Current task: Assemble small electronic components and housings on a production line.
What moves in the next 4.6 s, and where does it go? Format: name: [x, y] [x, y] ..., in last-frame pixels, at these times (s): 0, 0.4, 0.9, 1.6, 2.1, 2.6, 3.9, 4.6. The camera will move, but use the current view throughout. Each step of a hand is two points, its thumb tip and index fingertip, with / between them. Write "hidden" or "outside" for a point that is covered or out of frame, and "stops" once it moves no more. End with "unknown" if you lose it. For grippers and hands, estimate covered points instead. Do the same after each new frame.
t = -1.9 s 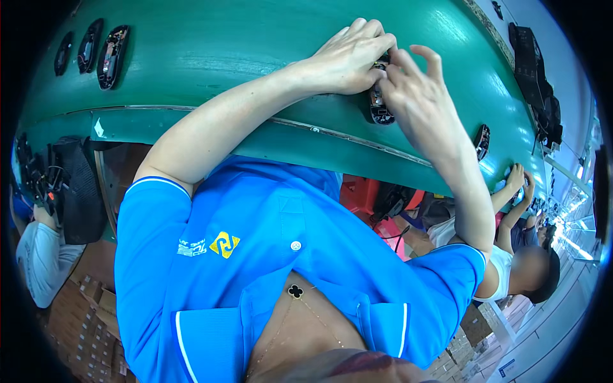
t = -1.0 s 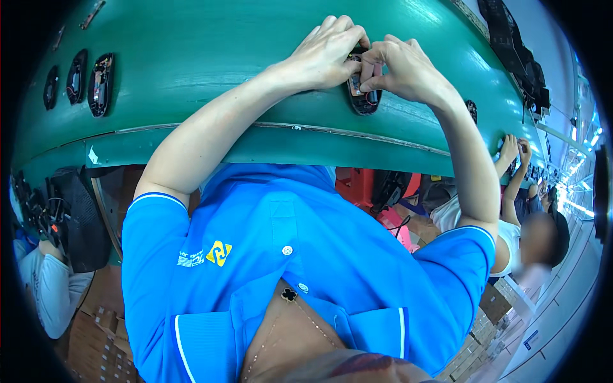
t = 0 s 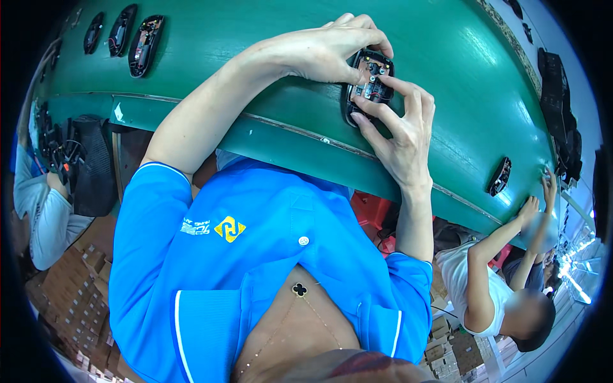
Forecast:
black mouse base with circuit board: [369, 86] [371, 89] [375, 91] [378, 91] [380, 93] [382, 88] [436, 122] [436, 122]
black mouse base with circuit board: [146, 46] [146, 46] [146, 46] [146, 46] [146, 46] [146, 46] [146, 46] [346, 96]
black mouse base with red wire: [123, 31] [123, 31] [123, 31] [123, 31] [123, 31] [123, 31] [123, 31] [153, 20]
left hand: [363, 76]/[379, 56] [363, 77]/[383, 59] [366, 72]/[386, 61] [370, 72]/[389, 61] [372, 75]/[392, 62] [335, 36]/[351, 2] [249, 47]/[218, 6] [183, 30]/[154, 8]
right hand: [355, 118]/[358, 103] [365, 114]/[367, 105] [372, 108]/[373, 97] [367, 118]/[373, 97] [361, 126]/[375, 98] [347, 94]/[400, 57] [308, 95]/[335, 41] [341, 115]/[350, 66]

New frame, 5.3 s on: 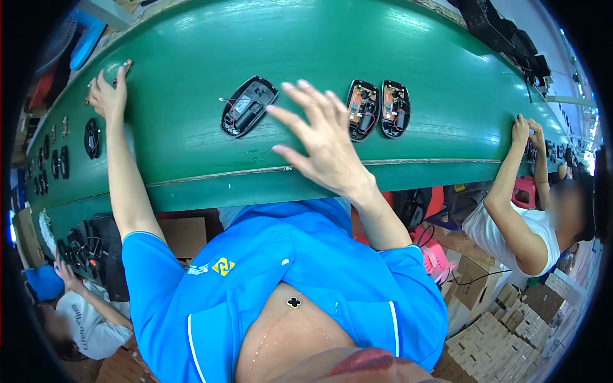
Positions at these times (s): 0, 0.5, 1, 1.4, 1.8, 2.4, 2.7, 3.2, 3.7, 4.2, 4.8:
black mouse base with circuit board: [395, 108] [411, 100] [404, 114] hidden hidden hidden hidden hidden hidden hidden hidden
black mouse base with circuit board: [362, 110] [385, 106] stops
black mouse base with red wire: [249, 106] [249, 106] [249, 106] [249, 106] [262, 104] [258, 111] [265, 109] [269, 110] [269, 112] [275, 116] [287, 121]
small copper-colored circuit board: [125, 68] [167, 64] [239, 73] [318, 74] [319, 91] [319, 91] [319, 91] [315, 80] [262, 105] [270, 108] [275, 113]
left hand: [127, 69]/[109, 68] [165, 74]/[167, 63] [246, 79]/[237, 49] [238, 83]/[229, 64] [246, 96]/[244, 92] [245, 125]/[250, 114] [253, 99]/[255, 88] [258, 97]/[261, 91] [253, 94]/[259, 91] [278, 96]/[275, 89] [287, 109]/[288, 92]
right hand: [283, 146]/[279, 106] [362, 122]/[376, 92] [268, 87]/[272, 61] [341, 56]/[338, 44] [310, 89]/[308, 57] [308, 124]/[317, 75] [334, 120]/[355, 91] [329, 111]/[334, 85] [304, 120]/[287, 95] [309, 115]/[296, 88] [304, 103]/[298, 86]

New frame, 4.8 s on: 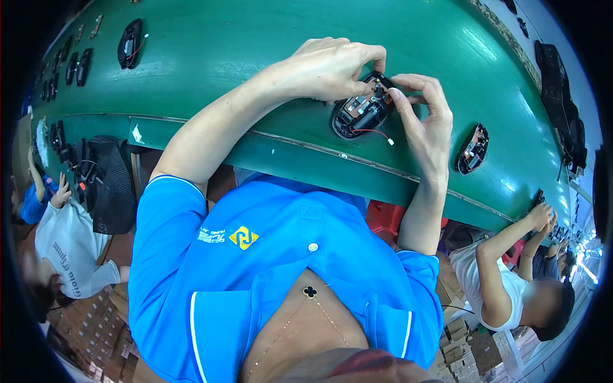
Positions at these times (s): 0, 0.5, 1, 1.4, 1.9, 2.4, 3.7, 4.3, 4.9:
black mouse base with red wire: [364, 106] [363, 109] [365, 110] [368, 108] [371, 109] [372, 111] [377, 114] [378, 113] [385, 116]
small copper-colored circuit board: [366, 99] [362, 104] [363, 106] [366, 102] [369, 103] [371, 105] [376, 109] [380, 107] [400, 101]
left hand: [366, 93]/[372, 74] [360, 86]/[372, 74] [365, 88]/[373, 74] [374, 89]/[374, 72] [376, 91]/[378, 75] [376, 91]/[378, 75] [373, 93]/[378, 78] [375, 92]/[375, 75] [386, 117]/[388, 114]
right hand: [390, 97]/[392, 76] [371, 105]/[379, 106] [373, 110]/[377, 110] [365, 130]/[364, 118] [364, 124]/[362, 112] [363, 132]/[367, 117] [411, 121]/[406, 105] [390, 133]/[392, 125] [385, 123]/[386, 118]

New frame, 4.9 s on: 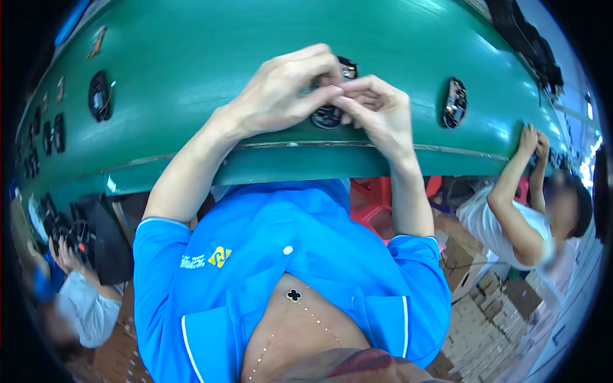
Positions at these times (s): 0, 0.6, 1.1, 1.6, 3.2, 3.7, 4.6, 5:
black mouse base with red wire: [333, 93] [336, 92] [343, 91] [346, 92] [351, 92] [352, 92] [354, 92] [366, 91]
small copper-colored circuit board: [345, 73] [337, 85] [343, 85] [345, 86] [351, 81] [352, 82] [352, 84] [365, 84]
left hand: [334, 94]/[336, 90] [339, 69]/[344, 58] [344, 74]/[356, 60] [346, 72]/[358, 61] [343, 95]/[364, 54] [349, 97]/[374, 54] [288, 66]/[294, 13] [117, 95]/[90, 97]
right hand: [337, 100]/[337, 95] [345, 94]/[344, 91] [356, 99]/[361, 97] [359, 92]/[361, 89] [357, 97]/[371, 97] [359, 100]/[369, 96] [360, 97]/[371, 96] [349, 112]/[372, 62]

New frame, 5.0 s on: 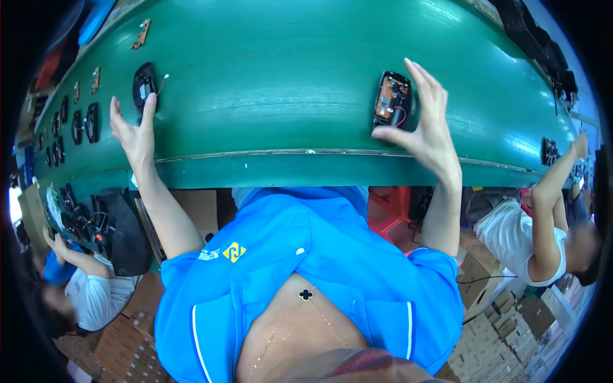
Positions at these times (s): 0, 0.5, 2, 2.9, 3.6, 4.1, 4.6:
black mouse base with red wire: [393, 101] [365, 104] [367, 113] [415, 108] hidden hidden [435, 105]
small copper-colored circuit board: [391, 95] [365, 98] [367, 107] [414, 104] hidden hidden [436, 101]
black mouse base with red wire: [145, 88] [145, 88] [145, 88] [161, 73] [224, 77] [264, 100] [289, 96]
small copper-colored circuit board: [141, 34] [141, 34] [141, 34] [141, 34] [141, 34] [214, 25] [302, 63]
left hand: [149, 96]/[121, 95] [301, 97]/[301, 69] [344, 114]/[344, 100] [212, 74]/[175, 53] [233, 97]/[197, 53] [255, 107]/[261, 63] [275, 91]/[275, 79]
right hand: [376, 122]/[397, 73] [332, 126]/[385, 70] [368, 102]/[364, 88] [424, 98]/[423, 86] [201, 21]/[181, 5] [252, 27]/[242, 14] [330, 90]/[331, 55]

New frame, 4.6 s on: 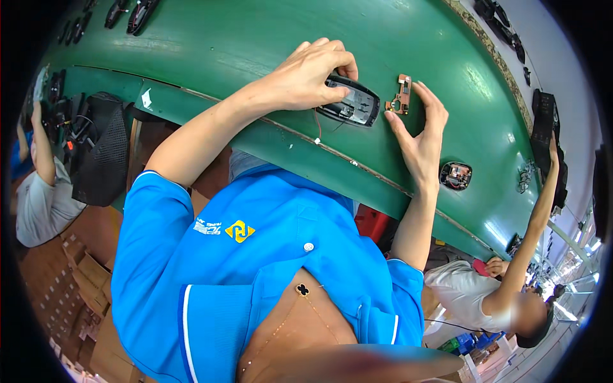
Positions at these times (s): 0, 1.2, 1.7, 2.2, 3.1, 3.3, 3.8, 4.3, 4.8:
black mouse base with red wire: [347, 101] [348, 104] [350, 105] [356, 111] [362, 125] [361, 127] [362, 128] [365, 131] [369, 132]
small copper-colored circuit board: [400, 96] [360, 104] [359, 106] [362, 109] [362, 120] [361, 123] [364, 123] [368, 126] [370, 127]
left hand: [339, 90]/[344, 79] [339, 74]/[346, 67] [343, 78]/[350, 72] [358, 89]/[357, 82] [360, 111]/[372, 94] [363, 111]/[374, 94] [364, 112]/[372, 96] [368, 114]/[373, 98] [369, 115]/[376, 97]
right hand: [384, 118]/[402, 91] [373, 134]/[378, 101] [372, 137]/[377, 102] [378, 133]/[382, 99] [378, 124]/[383, 102] [371, 131]/[377, 123] [369, 135]/[380, 132] [382, 138]/[393, 125] [385, 165]/[393, 154]

